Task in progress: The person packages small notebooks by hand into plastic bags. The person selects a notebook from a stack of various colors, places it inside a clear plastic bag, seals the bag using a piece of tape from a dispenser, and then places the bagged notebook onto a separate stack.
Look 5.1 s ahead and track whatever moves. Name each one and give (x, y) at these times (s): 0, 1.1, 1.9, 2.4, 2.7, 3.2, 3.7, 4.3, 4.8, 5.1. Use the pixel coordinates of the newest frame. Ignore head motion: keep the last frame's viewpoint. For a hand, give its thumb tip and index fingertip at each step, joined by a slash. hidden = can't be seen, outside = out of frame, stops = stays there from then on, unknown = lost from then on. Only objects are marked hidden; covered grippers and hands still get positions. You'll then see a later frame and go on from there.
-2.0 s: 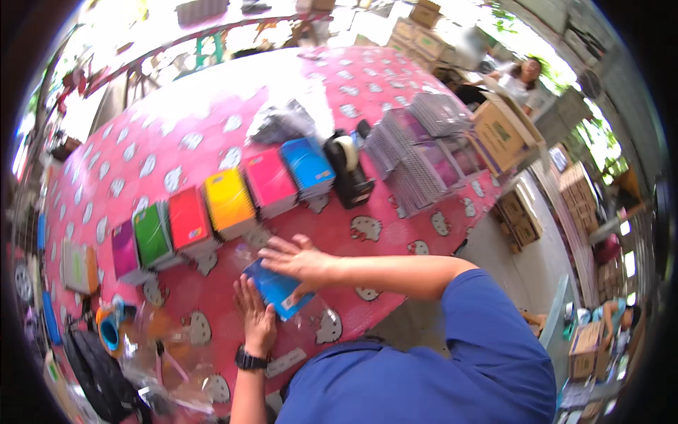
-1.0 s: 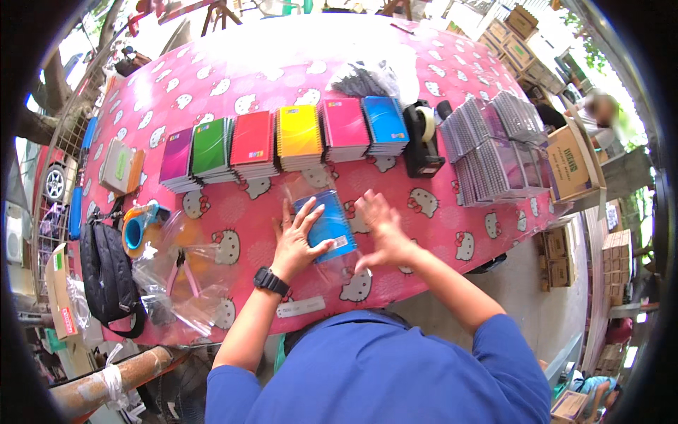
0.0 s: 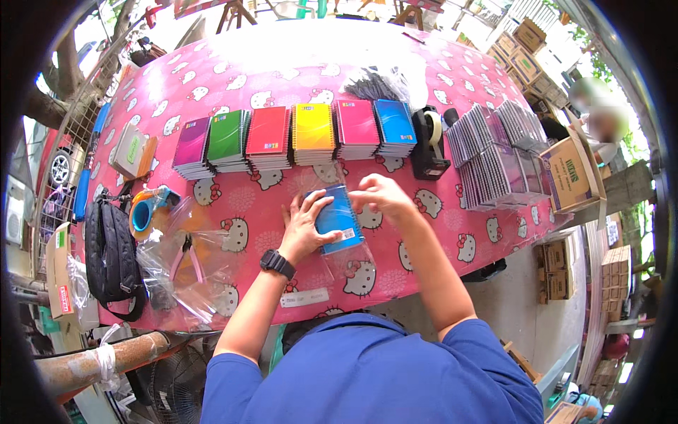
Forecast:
plastic-wrapped bundle of small notebooks: (333, 219) (378, 223) (367, 228) (369, 230) stops
left hand: (339, 236)/(329, 199) (373, 252)/(363, 201) (337, 255)/(348, 228) (343, 270)/(374, 236) (346, 268)/(376, 239) (349, 268)/(378, 240) (347, 272)/(376, 241) (365, 257)/(373, 232) (371, 256)/(369, 217) (366, 247)/(370, 238)
right hand: (354, 194)/(362, 189) (382, 249)/(393, 197) (390, 262)/(379, 243) (392, 276)/(369, 250) (387, 215)/(375, 207) (436, 152)/(441, 154) (390, 200)/(395, 208) (390, 259)/(391, 247) (390, 238)/(390, 224) (375, 255)/(379, 231)

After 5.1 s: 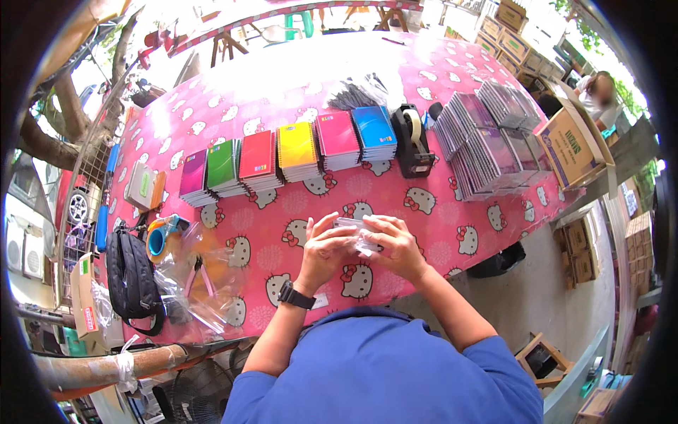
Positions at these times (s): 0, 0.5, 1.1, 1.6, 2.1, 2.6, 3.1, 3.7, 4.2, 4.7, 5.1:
plastic-wrapped bundle of small notebooks: (355, 237) (358, 235) (353, 241) (355, 238) (353, 240) (356, 243) (352, 244) (356, 242) (355, 240) (381, 232) (352, 249)
left hand: (354, 250)/(356, 241) (353, 231)/(325, 203) (361, 265)/(335, 209) (350, 258)/(356, 215) (352, 246)/(351, 234) (369, 266)/(359, 236) (366, 277)/(364, 244) (360, 281)/(366, 243) (355, 278)/(356, 231) (368, 265)/(344, 205) (354, 269)/(321, 210)
right hand: (363, 257)/(364, 233) (364, 224)/(366, 220) (370, 256)/(377, 239) (379, 240)/(383, 218) (356, 252)/(364, 243) (362, 229)/(368, 223) (418, 148)/(422, 152) (357, 222)/(365, 217) (373, 230)/(384, 235) (379, 266)/(379, 240) (361, 265)/(361, 226)

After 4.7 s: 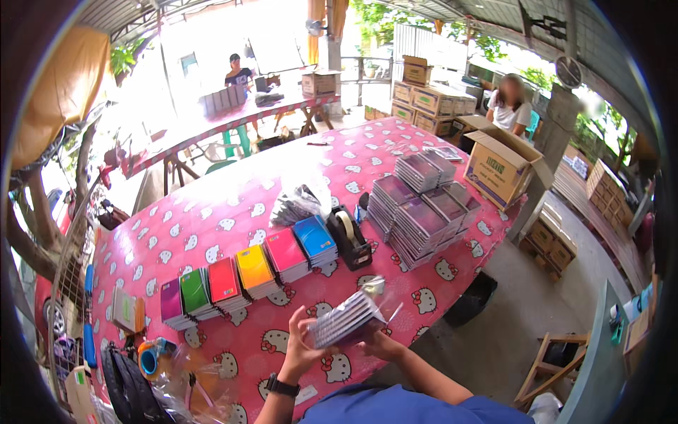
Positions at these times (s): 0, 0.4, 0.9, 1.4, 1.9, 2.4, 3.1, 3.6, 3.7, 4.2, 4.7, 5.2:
plastic-wrapped bundle of small notebooks: (345, 322) (324, 342) (316, 338) (321, 338) (318, 337) (322, 339) (323, 340) (320, 339) (324, 338) (323, 336) (321, 340) (318, 339)
left hand: (341, 351)/(306, 308) (331, 358)/(289, 317) (318, 360)/(263, 311) (334, 360)/(304, 321) (303, 372)/(305, 346) (316, 375)/(329, 344) (316, 377)/(326, 346) (318, 375)/(326, 342) (319, 376)/(329, 343) (315, 353)/(305, 324) (318, 334)/(317, 321) (323, 345)/(317, 322)
right hand: (355, 350)/(348, 329) (337, 353)/(327, 322) (334, 314)/(333, 294) (345, 346)/(341, 306) (358, 355)/(330, 348) (360, 362)/(332, 354) (362, 242)/(364, 243) (354, 291)/(359, 291) (334, 321)/(339, 320) (333, 325)/(337, 309) (319, 315)/(316, 309) (333, 339)/(331, 314)

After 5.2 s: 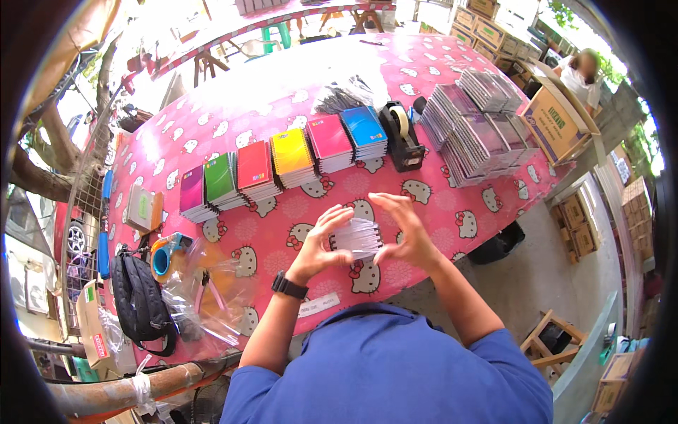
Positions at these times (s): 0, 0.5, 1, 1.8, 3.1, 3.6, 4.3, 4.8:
plastic-wrapped bundle of small notebooks: (356, 240) (358, 244) (357, 241) (353, 246) (351, 245) (369, 226) (468, 90) (430, 117)
left hand: (359, 247)/(355, 220) (356, 255)/(357, 249) (349, 241)/(308, 217) (376, 281)/(362, 246) (375, 272)/(373, 234) (364, 241)/(357, 197) (325, 234)/(300, 214) (221, 313)/(218, 308)
right hand: (374, 242)/(376, 212) (362, 259)/(369, 255) (356, 249)/(362, 219) (422, 145)/(426, 143) (355, 234)/(354, 223) (375, 228)/(377, 206) (455, 94)/(461, 81) (293, 229)/(289, 227)

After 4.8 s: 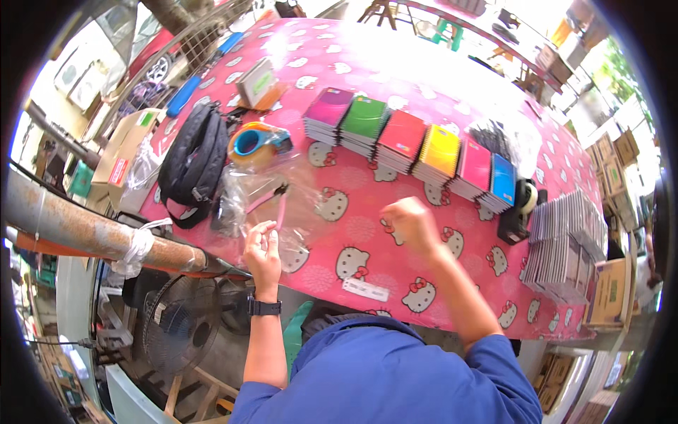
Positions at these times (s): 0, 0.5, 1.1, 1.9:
clear plastic sheet: (284, 204) (264, 205) (384, 238) (471, 255)
left hand: (273, 233)/(273, 226) (276, 220)/(271, 211) (350, 230)/(336, 199) (438, 223)/(429, 216)
right hand: (397, 212)/(395, 208) (307, 215)/(308, 208) (439, 222)/(432, 236) (448, 248)/(451, 242)

